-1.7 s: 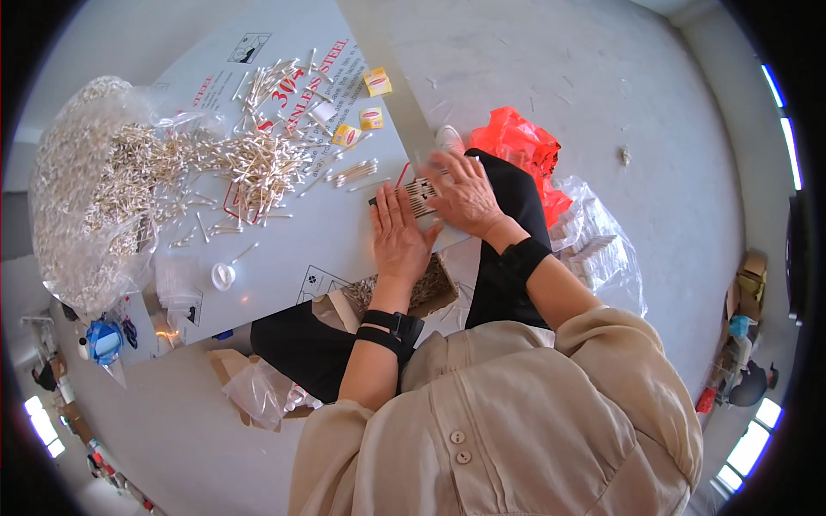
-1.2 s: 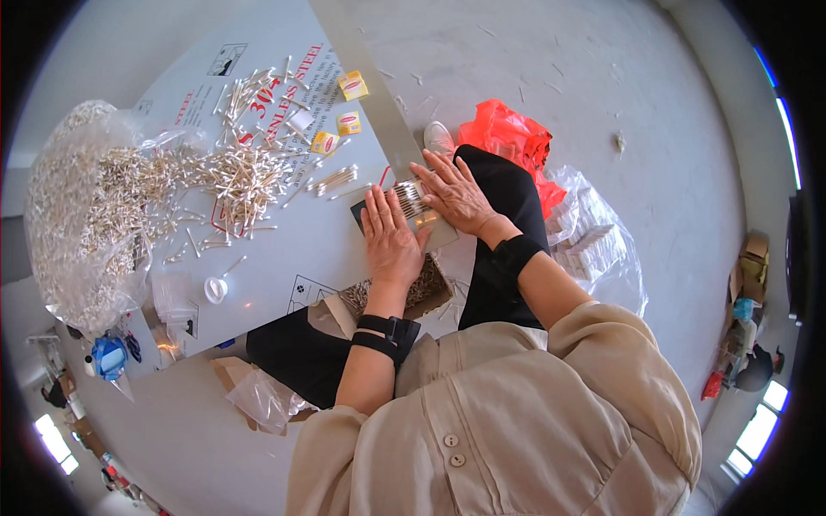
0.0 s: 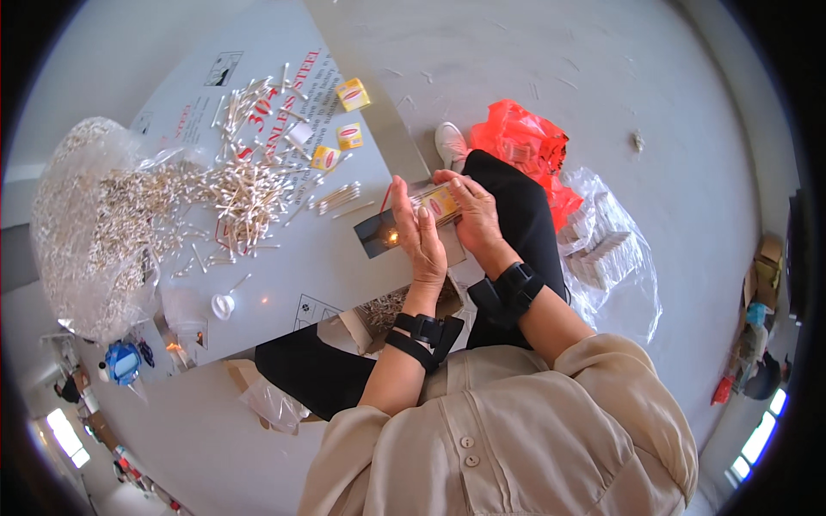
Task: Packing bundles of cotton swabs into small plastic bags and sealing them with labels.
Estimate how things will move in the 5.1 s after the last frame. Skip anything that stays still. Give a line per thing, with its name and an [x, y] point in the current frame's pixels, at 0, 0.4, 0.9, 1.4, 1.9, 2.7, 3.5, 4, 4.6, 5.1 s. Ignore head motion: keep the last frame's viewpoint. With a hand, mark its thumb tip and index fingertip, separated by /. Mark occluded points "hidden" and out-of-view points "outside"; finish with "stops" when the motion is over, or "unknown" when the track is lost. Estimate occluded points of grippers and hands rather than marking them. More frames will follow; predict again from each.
bundle of cotton swabs: [338, 197] [343, 195] [366, 232] [361, 244] [351, 244] [344, 249] [344, 249] [344, 247] [350, 240] [354, 235]
left hand: [417, 209]/[392, 181] [349, 209]/[334, 183] [372, 249]/[367, 229] [364, 260]/[361, 243] [274, 248]/[250, 235] [304, 219]/[305, 187] [272, 223]/[257, 204] [286, 232]/[279, 228] [365, 243]/[339, 217] [366, 234]/[342, 201]
right hand: [453, 179]/[442, 174] [443, 189]/[445, 169] [342, 193]/[330, 178] [354, 224]/[353, 218] [391, 264]/[371, 225] [326, 220]/[323, 187] [359, 203]/[358, 197] [353, 223]/[352, 221] [385, 210]/[379, 205] [380, 209]/[376, 198]

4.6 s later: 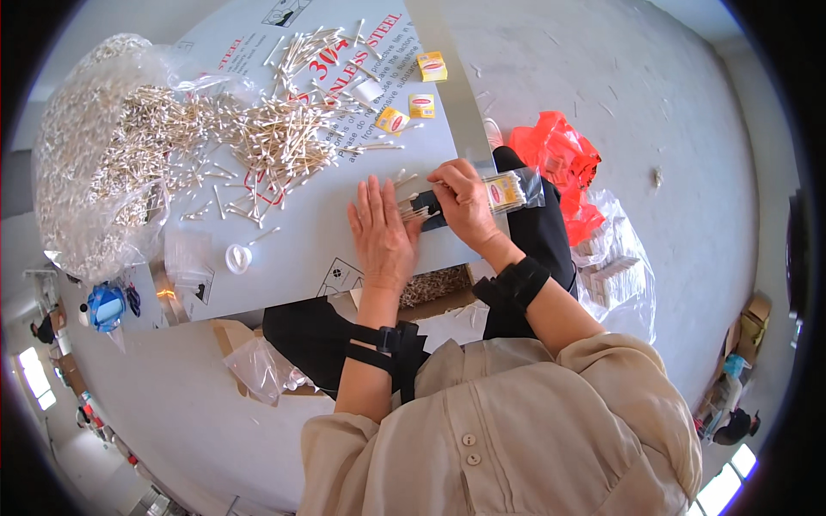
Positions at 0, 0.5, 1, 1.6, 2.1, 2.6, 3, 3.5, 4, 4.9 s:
bundle of cotton swabs: [401, 210] [406, 207] [404, 203] [404, 203] [406, 202] [401, 203] [406, 202] [407, 209] [415, 207] [427, 198]
left hand: [408, 217]/[388, 185] [410, 209]/[393, 170] [386, 195]/[358, 174] [366, 173]/[366, 173] [375, 196]/[377, 179] [372, 216]/[367, 191] [396, 203]/[379, 170] [389, 210]/[372, 181] [395, 194]/[375, 168] [420, 218]/[382, 185]
right hand: [438, 188]/[433, 181] [437, 185]/[434, 174] [409, 170]/[403, 150] [422, 227]/[426, 223] [434, 238]/[437, 234] [427, 236]/[425, 231] [435, 246]/[438, 240] [427, 217]/[429, 200] [425, 187]/[419, 164] [449, 184]/[442, 164]

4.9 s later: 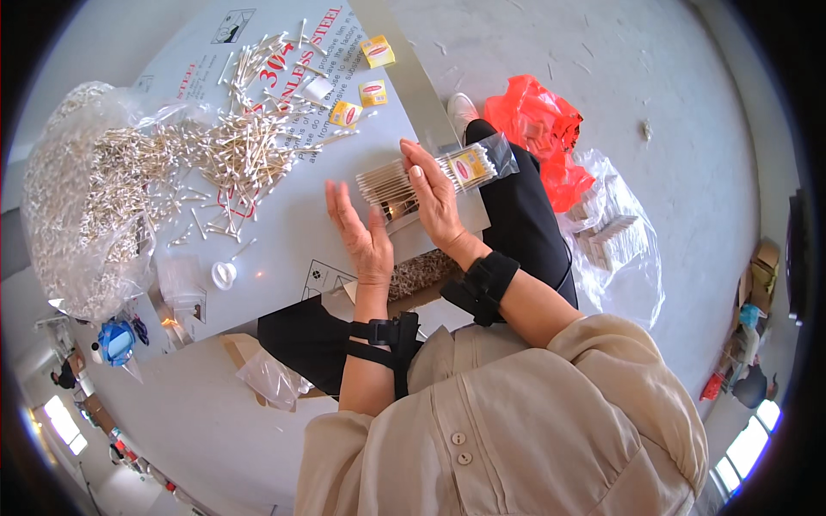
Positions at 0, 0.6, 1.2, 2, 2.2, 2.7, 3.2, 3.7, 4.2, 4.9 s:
flat dark guide plate: [416, 184] [416, 184] [416, 184] [416, 184] [416, 184] [416, 184] [413, 202] hidden hidden [418, 183]
left hand: [389, 207]/[345, 180] [385, 214]/[385, 213] [395, 216]/[375, 189] [354, 180]/[339, 156] [352, 183]/[341, 159] [399, 207]/[365, 172] [336, 200]/[314, 175] [320, 193]/[319, 165] [329, 173]/[332, 146] [395, 212]/[361, 195]
right hand: [413, 168]/[404, 148] [425, 173]/[414, 156] [422, 169]/[409, 149] [408, 162]/[399, 142] [407, 167]/[398, 147] [430, 163]/[417, 146] [416, 158]/[407, 137] [410, 154]/[401, 138] [400, 160]/[394, 140] [423, 191]/[418, 171]

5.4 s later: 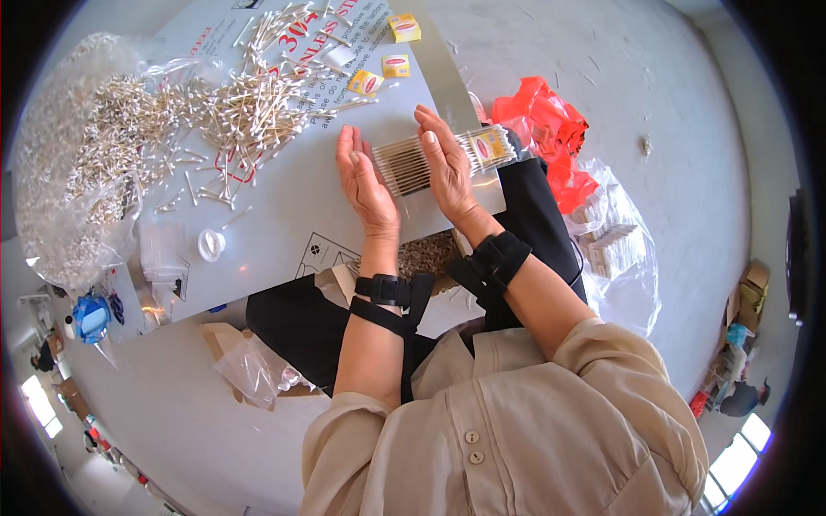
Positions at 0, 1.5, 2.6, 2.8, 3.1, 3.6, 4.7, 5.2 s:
left hand: [350, 152]/[344, 126] [424, 210]/[390, 156] stops
right hand: [429, 132]/[419, 113] [447, 185]/[439, 175] [439, 179]/[434, 170] [438, 173]/[432, 161] [436, 174]/[432, 161] [431, 166]/[428, 159] [406, 127]/[409, 124] [431, 199]/[417, 155]

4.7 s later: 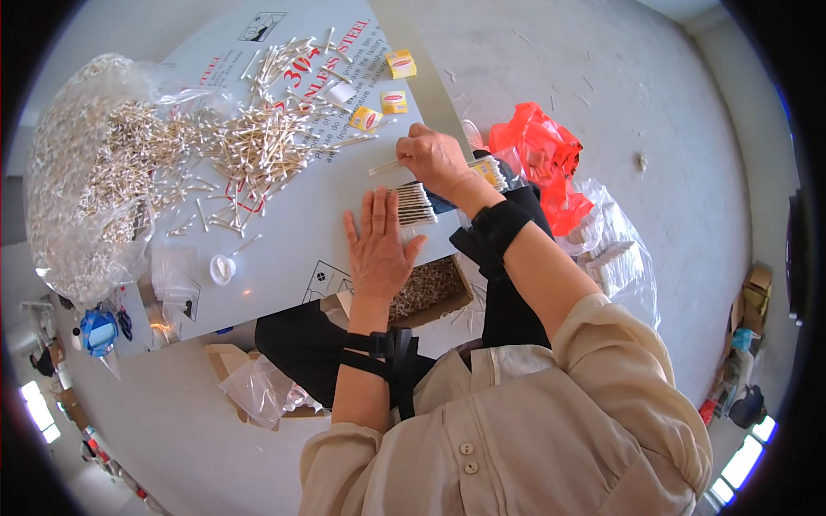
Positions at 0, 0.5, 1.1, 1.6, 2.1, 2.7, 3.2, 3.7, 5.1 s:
small clear plastic bag with yellow label: [490, 173] [490, 173] [490, 173] [498, 171] [487, 175] [475, 180] [476, 179] [488, 176] [488, 176]
bundle of cotton swabs: [409, 205] [410, 204] [420, 199] [427, 196] [446, 191] [454, 186] [464, 183] hidden hidden
bundle of cotton swabs: [388, 166] [389, 164] [389, 164] [389, 164] [389, 164] [389, 164] [389, 164] [390, 167] [383, 207]
left hand: [419, 236]/[391, 192] [419, 234]/[388, 191] [434, 229]/[407, 186] [444, 226]/[417, 182] [458, 220]/[429, 176] [434, 180]/[410, 152] [422, 178]/[408, 154] [319, 209]/[309, 198] [358, 194]/[356, 185]
right hand: [403, 160]/[405, 158] [428, 228]/[413, 188] [442, 216]/[427, 193] [449, 214]/[436, 186] [462, 210]/[464, 160] [488, 155]/[476, 144] [495, 156]/[486, 146] [400, 176]/[400, 166] [397, 218]/[390, 184]

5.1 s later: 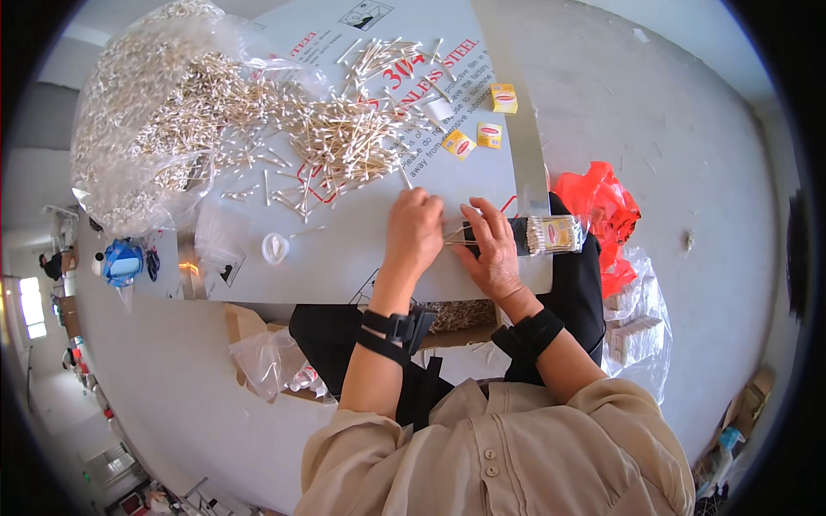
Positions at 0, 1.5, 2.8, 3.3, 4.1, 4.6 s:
left hand: [429, 212]/[430, 204] [434, 211]/[434, 200] [380, 257]/[378, 252] [361, 185]/[360, 179] [431, 235]/[434, 226] [451, 245]/[438, 201]
right hand: [461, 247]/[465, 214] [453, 254]/[453, 239] [459, 252]/[463, 234] [457, 250]/[460, 234] [456, 253]/[459, 239] [472, 243]/[471, 231]

